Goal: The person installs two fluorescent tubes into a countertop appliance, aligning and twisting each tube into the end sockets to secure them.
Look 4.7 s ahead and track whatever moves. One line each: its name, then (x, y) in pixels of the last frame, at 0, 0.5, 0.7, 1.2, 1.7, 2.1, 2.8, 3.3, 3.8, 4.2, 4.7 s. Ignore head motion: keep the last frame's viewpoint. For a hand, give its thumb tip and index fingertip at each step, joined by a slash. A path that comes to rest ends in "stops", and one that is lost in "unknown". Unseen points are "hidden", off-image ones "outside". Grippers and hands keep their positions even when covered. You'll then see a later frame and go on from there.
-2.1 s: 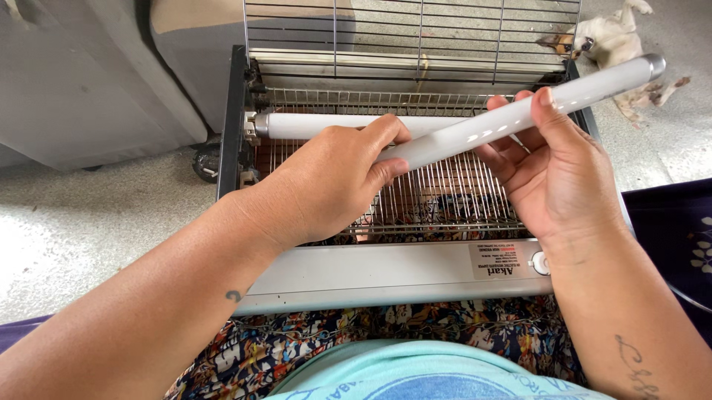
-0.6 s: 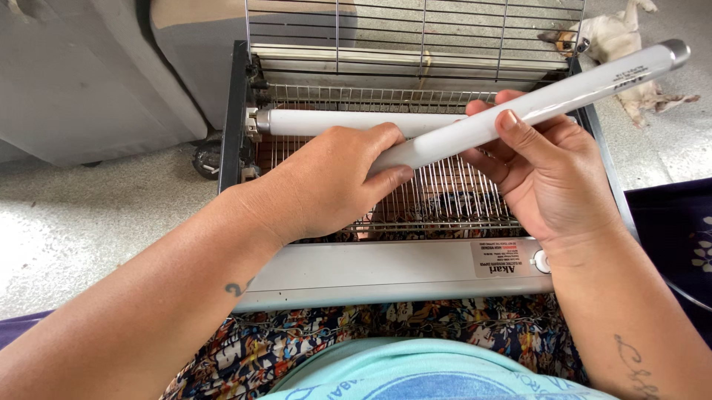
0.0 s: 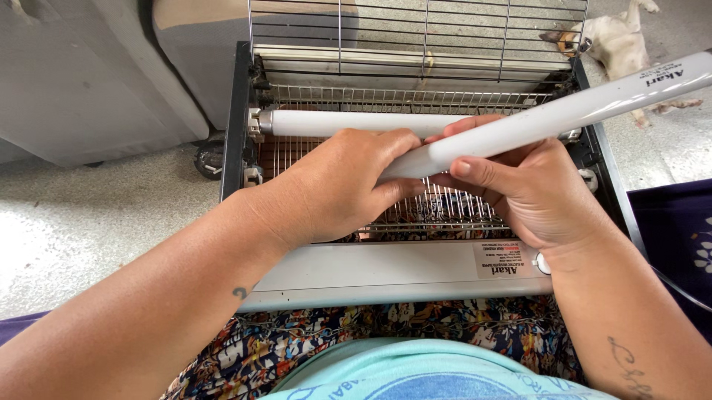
white fluorescent tube: (521, 129) (521, 130) (521, 131) (523, 130) (524, 133) (522, 131) (504, 118) (478, 129) (475, 136) (478, 134) (487, 127)
left hand: (417, 190)/(414, 168) (431, 194)/(410, 161) (437, 191)/(410, 159) (440, 184)/(425, 150) (440, 191)/(410, 169) (431, 192)/(414, 157) (426, 174)/(414, 145) (415, 178)/(401, 147) (405, 184)/(392, 141) (395, 180)/(384, 153) (417, 174)/(405, 143)
right hand: (461, 160)/(453, 135) (455, 164)/(451, 143) (453, 169)/(451, 146) (454, 166)/(454, 145) (454, 168)/(458, 147) (458, 158)/(459, 143) (509, 111)/(499, 109) (546, 91)/(519, 99) (494, 117)/(480, 122) (500, 118)/(480, 121) (504, 114)/(485, 112)

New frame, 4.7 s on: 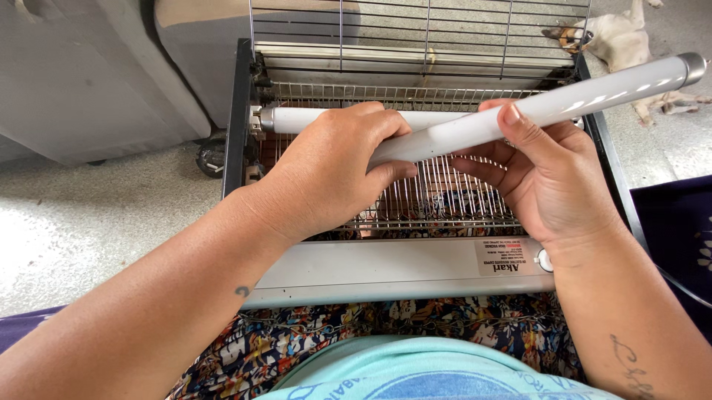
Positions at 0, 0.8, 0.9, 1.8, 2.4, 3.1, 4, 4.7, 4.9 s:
white fluorescent tube: (489, 124) (489, 123) (488, 120) (488, 126) (491, 122) (498, 126) (500, 126) (505, 125) (508, 124)
left hand: (419, 171)/(407, 141) (414, 167)/(408, 134) (417, 164)/(410, 129) (414, 174)/(404, 149) (425, 171)/(405, 160) (419, 176)/(409, 145) (408, 171)/(402, 147) (425, 169)/(422, 148) (423, 169)/(421, 148)
right hand: (506, 111)/(487, 109) (512, 108)/(493, 108) (514, 107)/(493, 108) (517, 107)/(497, 114) (492, 122)/(474, 115) (491, 124)/(476, 124) (492, 123)/(475, 123) (485, 126)/(473, 120) (481, 132)/(470, 124)

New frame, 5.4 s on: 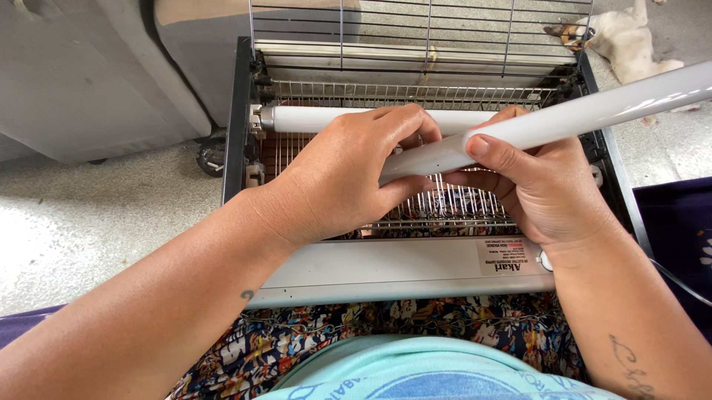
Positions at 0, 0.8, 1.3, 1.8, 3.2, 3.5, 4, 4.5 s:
white fluorescent tube: (532, 130) (515, 126) (494, 117) (456, 157) (412, 187) stops
white fluorescent tube: (441, 120) (441, 120) (441, 120) (441, 120) (414, 122) stops
left hand: (432, 186)/(432, 145) (423, 170)/(430, 138) (421, 160)/(419, 134) (415, 182)/(412, 156) (319, 131)/(325, 115) (320, 128)/(329, 106) (327, 130)/(336, 100) (334, 136)/(329, 104)
right hand: (475, 136)/(472, 137) (485, 126)/(468, 132) (509, 102)/(500, 99) (584, 88)/(640, 44) (456, 140)/(450, 119) stops

